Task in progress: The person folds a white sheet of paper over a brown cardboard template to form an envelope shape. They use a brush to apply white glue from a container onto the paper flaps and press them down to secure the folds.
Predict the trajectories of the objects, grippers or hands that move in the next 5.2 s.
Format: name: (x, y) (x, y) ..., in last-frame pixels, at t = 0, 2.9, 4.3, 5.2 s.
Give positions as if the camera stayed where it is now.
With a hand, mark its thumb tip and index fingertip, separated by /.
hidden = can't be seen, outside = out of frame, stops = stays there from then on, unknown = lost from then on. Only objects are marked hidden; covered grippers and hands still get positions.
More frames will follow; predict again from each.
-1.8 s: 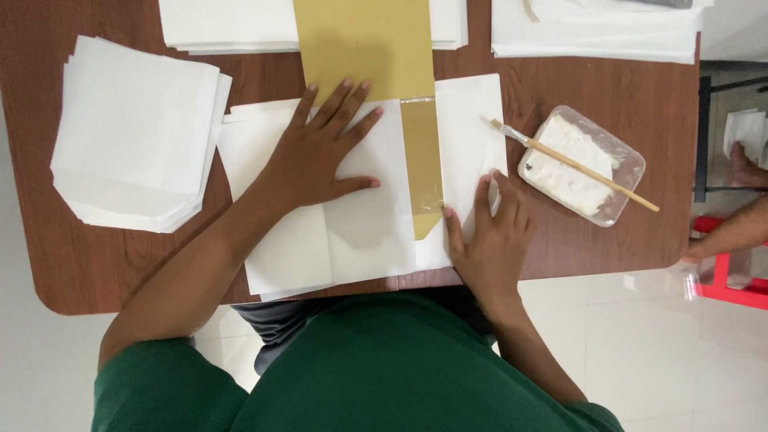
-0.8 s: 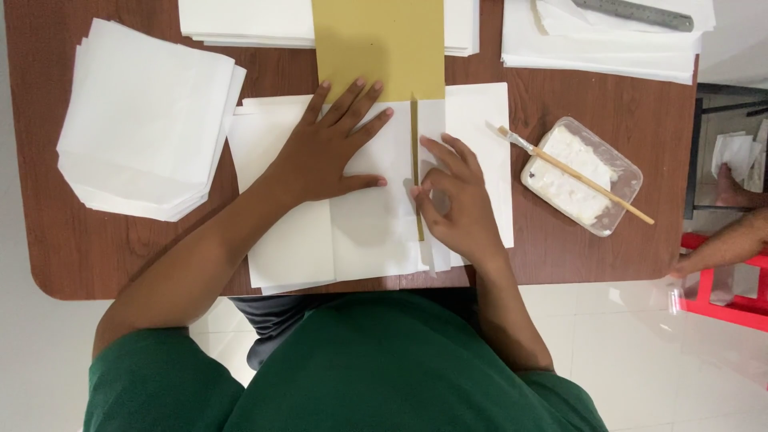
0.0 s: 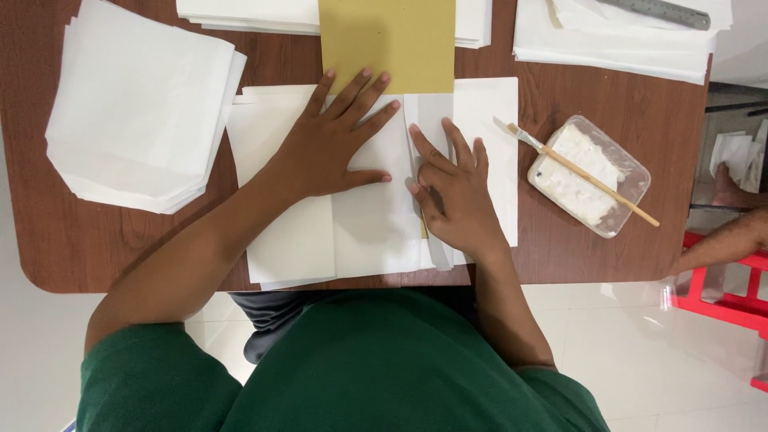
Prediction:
left hand: (392, 176)/(396, 103) (399, 166)/(402, 104) (394, 188)/(401, 104) (364, 264)/(388, 245)
right hand: (412, 182)/(432, 200) (427, 287)/(420, 282) (446, 274)/(433, 271) (462, 220)/(447, 224)

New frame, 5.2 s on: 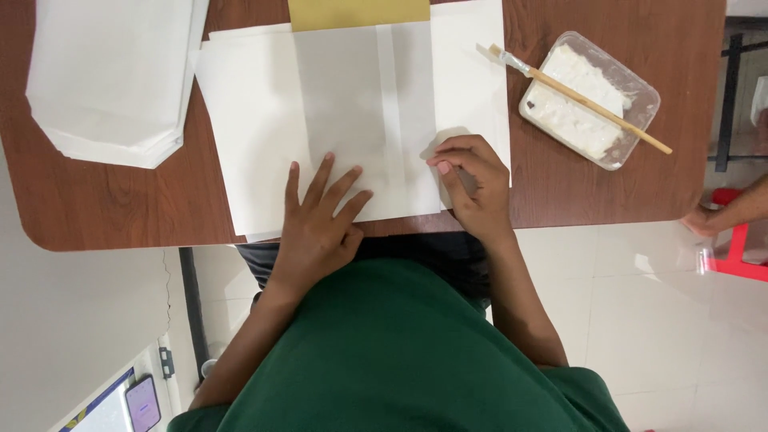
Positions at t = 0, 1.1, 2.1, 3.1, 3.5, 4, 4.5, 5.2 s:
left hand: (352, 216)/(373, 193) (373, 161)/(381, 135) (364, 105)/(363, 108) (378, 102)/(382, 102) (371, 109)/(368, 109) (363, 104)/(362, 109) (364, 102)/(357, 109) (355, 137)/(338, 131)
right hand: (444, 156)/(429, 162) (419, 146)/(421, 147) (398, 114)/(409, 128) (392, 115)/(400, 122) (386, 107)/(396, 119) (380, 100)/(388, 110) (379, 102)/(390, 107) (390, 129)/(411, 128)

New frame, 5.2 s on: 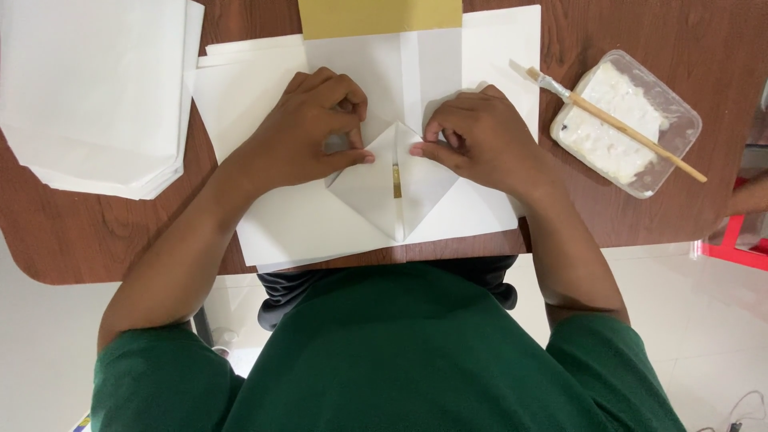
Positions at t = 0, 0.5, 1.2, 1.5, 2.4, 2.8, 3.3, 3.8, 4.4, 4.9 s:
left hand: (374, 160)/(355, 155) (365, 158)/(359, 153) (377, 165)/(363, 158) (380, 176)/(366, 158) (383, 172)/(369, 164) (392, 184)/(371, 167) (373, 172)/(368, 165) (375, 167)/(370, 167) (377, 174)/(374, 158) (376, 141)/(382, 123)
right hand: (412, 151)/(435, 150) (422, 149)/(430, 148) (421, 166)/(412, 158) (413, 153)/(426, 161) (412, 164)/(405, 151) (395, 183)/(396, 155) (434, 165)/(407, 152) (410, 168)/(406, 152) (406, 185)/(398, 158) (411, 131)/(406, 129)

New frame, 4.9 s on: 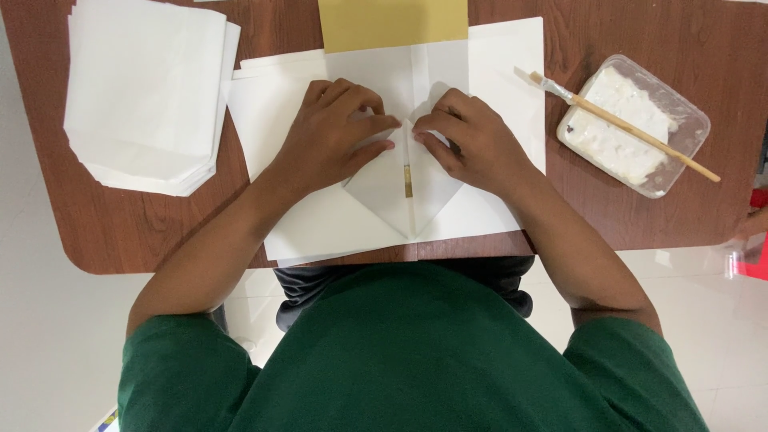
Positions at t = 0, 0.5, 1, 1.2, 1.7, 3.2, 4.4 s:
white paper sheet: (401, 137) (402, 136) (403, 135) (402, 136) (401, 137) (427, 107) (427, 107)
wooden glue brush: (624, 126) (624, 126) (624, 126) (624, 126) (624, 126) (723, 195) (718, 259)
left hand: (388, 141)/(393, 124) (393, 140)/(393, 130) (393, 141)/(396, 125) (394, 137)/(403, 119) (398, 175)/(410, 117) (476, 160)/(481, 149) (588, 187)/(661, 81)
right hand: (420, 131)/(415, 129) (417, 133)/(413, 126) (418, 133)/(415, 127) (414, 136)/(429, 122) (413, 170)/(430, 116) outside/(763, 156) (731, 182)/(697, 181)

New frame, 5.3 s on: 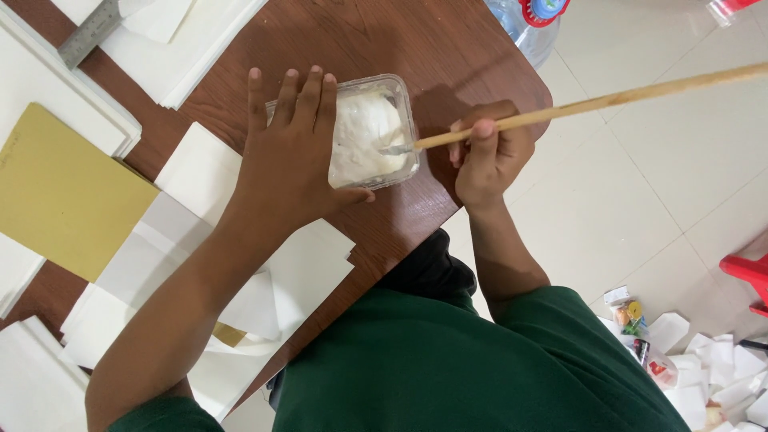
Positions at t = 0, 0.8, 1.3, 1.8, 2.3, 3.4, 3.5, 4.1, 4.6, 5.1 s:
white paper sheet: (174, 258) (174, 258) (201, 297) (211, 282) stops
wooden glue brush: (564, 110) (486, 106) (336, 218) (279, 306) (280, 318) (264, 302) (270, 324) (183, 224) (275, 279) (191, 214)
left hand: (373, 199)/(328, 79) (255, 220)/(232, 182) (193, 298)/(181, 298) (200, 278)/(189, 287) (195, 279)/(188, 289) (195, 271)/(183, 288) stops
right hand: (485, 122)/(462, 130) (516, 98)/(500, 92) (318, 230)/(326, 215) (225, 330)/(245, 294) (223, 345)/(237, 316) (203, 321)/(237, 298) (208, 336)/(235, 304) (181, 266)/(210, 265) (225, 304)/(240, 280) (183, 251)/(211, 250)

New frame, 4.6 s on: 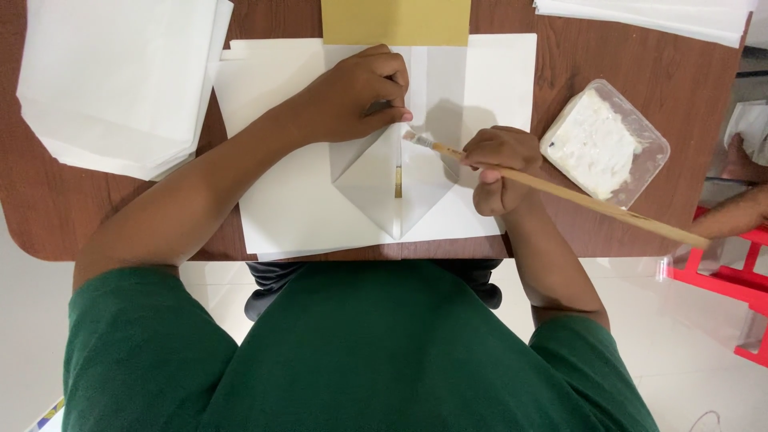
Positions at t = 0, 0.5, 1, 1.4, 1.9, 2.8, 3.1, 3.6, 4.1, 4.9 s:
white paper sheet: (396, 137) (395, 135) (395, 135) (396, 135) (395, 134) (399, 138) (433, 132) stops
wooden glue brush: (552, 188) (573, 83) (559, 134) (552, 130) (541, 144) (604, 169) (640, 170) (648, 177) (612, 171) (631, 166)
left hand: (412, 113)/(385, 118) (411, 113)/(388, 119) (414, 114)/(389, 118) (414, 112)/(384, 117) (413, 113)/(386, 118) (408, 87)/(404, 111) (500, 125)/(534, 135) (612, 130)/(628, 143) (581, 134)/(597, 143) (390, 159)/(386, 140)
right hand: (491, 169)/(466, 160) (515, 100)/(492, 118) (476, 128)/(462, 136) (469, 131)/(453, 140) (455, 137)/(442, 143) (552, 134)/(526, 131) (577, 142)/(593, 139) (693, 203)/(682, 198) (659, 200)/(660, 202) (501, 181)/(503, 172)

